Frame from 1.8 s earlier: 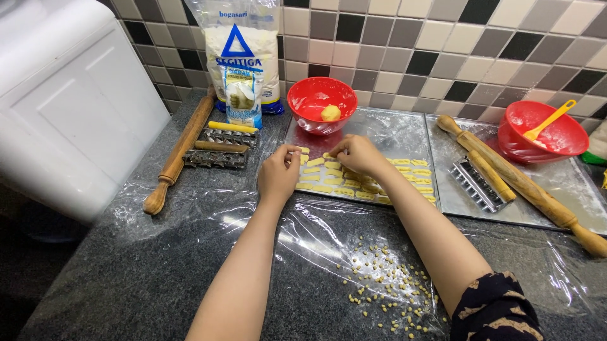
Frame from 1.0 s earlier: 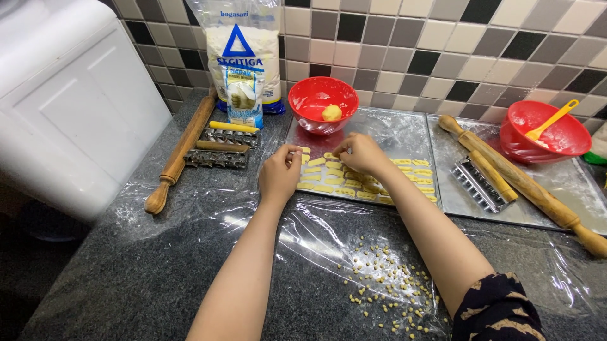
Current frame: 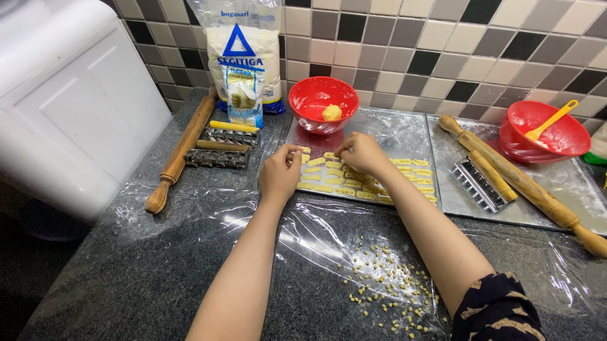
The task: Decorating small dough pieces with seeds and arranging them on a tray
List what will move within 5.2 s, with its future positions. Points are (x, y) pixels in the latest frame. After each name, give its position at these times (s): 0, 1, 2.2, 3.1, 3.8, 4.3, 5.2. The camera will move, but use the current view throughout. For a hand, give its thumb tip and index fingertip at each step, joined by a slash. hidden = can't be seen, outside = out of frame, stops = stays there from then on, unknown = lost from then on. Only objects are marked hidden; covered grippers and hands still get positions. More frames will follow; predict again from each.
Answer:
pinch of small yellow-green seeds: hidden hidden hidden hidden (427, 246) (421, 260) (339, 153)
left hand: (297, 155)/(301, 154) (299, 155)/(303, 153) (311, 182)/(307, 170) (325, 184)/(323, 172) (330, 186)/(330, 177) (332, 187)/(333, 184) (306, 177)/(307, 171)
right hand: (345, 154)/(335, 154) (421, 130)/(413, 121) (415, 270)/(414, 264) (419, 264)/(420, 262) (432, 253)/(427, 246) (421, 264)/(420, 257) (339, 153)/(339, 152)

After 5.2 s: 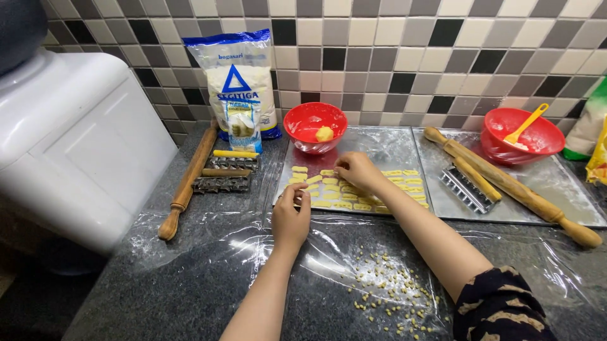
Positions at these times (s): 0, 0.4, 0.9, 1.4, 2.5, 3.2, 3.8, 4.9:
pinch of small yellow-green seeds: (336, 170) (331, 173) (337, 171) (323, 180) hidden hidden hidden hidden
pinch of small yellow-green seeds: hidden hidden hidden hidden hidden (382, 257) (382, 251) (326, 176)
right hand: (336, 169)/(336, 168) (332, 172)/(333, 171) (337, 171)/(335, 169) (325, 183)/(324, 180) (387, 240)/(382, 236) (385, 262)/(387, 259) (385, 253)/(386, 251) (329, 179)/(331, 177)

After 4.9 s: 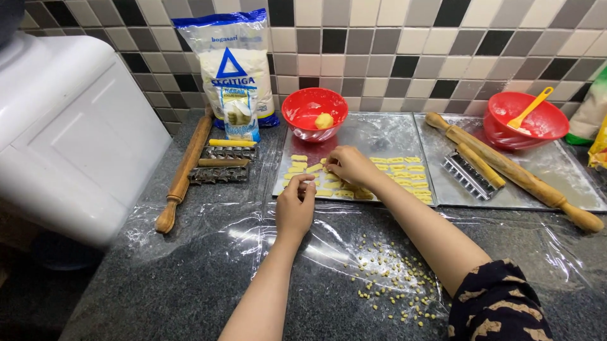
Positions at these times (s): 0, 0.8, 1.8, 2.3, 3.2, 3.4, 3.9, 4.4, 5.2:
pinch of small yellow-green seeds: hidden hidden hidden hidden hidden (410, 262) (409, 255) (335, 163) (334, 167)
right hand: (328, 168)/(330, 166) (333, 168)/(332, 166) (338, 168)/(335, 166) (338, 168)/(336, 167) (412, 266)/(408, 258) (412, 266)/(411, 262) (413, 255)/(412, 252) (337, 165)/(336, 164) (334, 169)/(333, 167)

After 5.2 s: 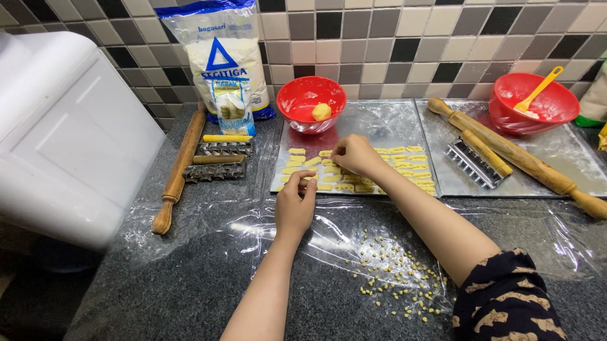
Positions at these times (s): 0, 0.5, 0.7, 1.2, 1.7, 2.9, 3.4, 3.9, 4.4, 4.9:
pinch of small yellow-green seeds: hidden hidden hidden hidden hidden hidden (440, 278) (438, 275) (433, 250) (357, 167)
left hand: (312, 181)/(314, 177) (312, 182)/(315, 177) (312, 182)/(315, 178) (313, 181)/(315, 177) (313, 179)/(315, 175) (323, 189)/(324, 184) (325, 191)/(326, 186) (323, 189)/(325, 185) (231, 154)/(230, 149) (274, 164)/(277, 160)
right hand: (333, 159)/(332, 157) (335, 156)/(334, 155) (333, 157)/(332, 157) (340, 152)/(335, 155) (415, 207)/(410, 201) (455, 282)/(451, 277) (445, 282)/(443, 274) (443, 278)/(438, 274) (436, 255)/(434, 249) (358, 169)/(358, 166)

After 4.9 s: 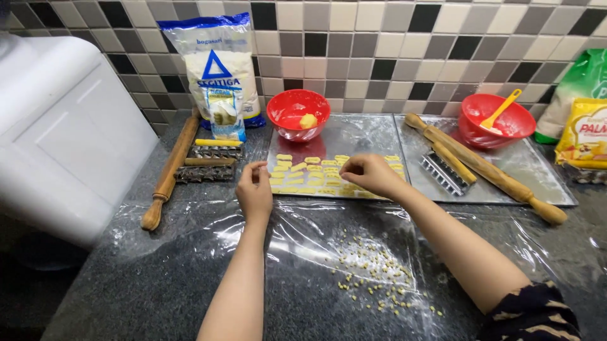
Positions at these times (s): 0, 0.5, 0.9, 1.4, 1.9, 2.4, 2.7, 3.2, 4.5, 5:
pinch of small yellow-green seeds: (341, 175) (311, 173) (313, 170) (312, 174) (309, 174) hidden hidden hidden hidden hidden
right hand: (342, 177)/(342, 174) (313, 176)/(315, 174) (318, 172)/(315, 170) (316, 175)/(313, 174) (320, 174)/(313, 174) (327, 167)/(317, 167) (330, 170)/(320, 170) (318, 178)/(316, 175) stops

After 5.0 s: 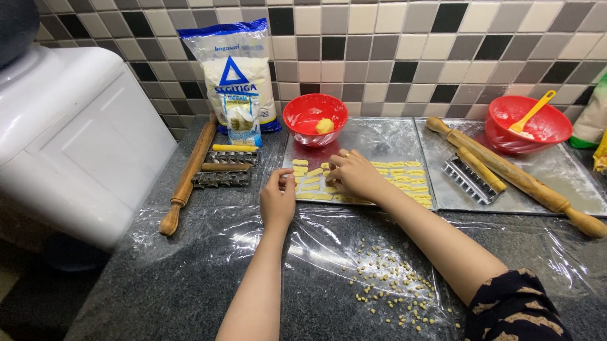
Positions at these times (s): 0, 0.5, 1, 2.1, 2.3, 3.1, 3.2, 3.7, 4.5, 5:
pinch of small yellow-green seeds: hidden hidden hidden (424, 283) (423, 282) (361, 192) (341, 180) (334, 182) (335, 181) hidden
right hand: (337, 184)/(332, 181) (339, 179)/(336, 179) (349, 168)/(344, 165) (427, 285)/(429, 287) (428, 287)/(430, 286) (363, 196)/(365, 196) (342, 180)/(345, 182) (337, 179)/(338, 174) (335, 181)/(338, 174) (351, 159)/(352, 157)

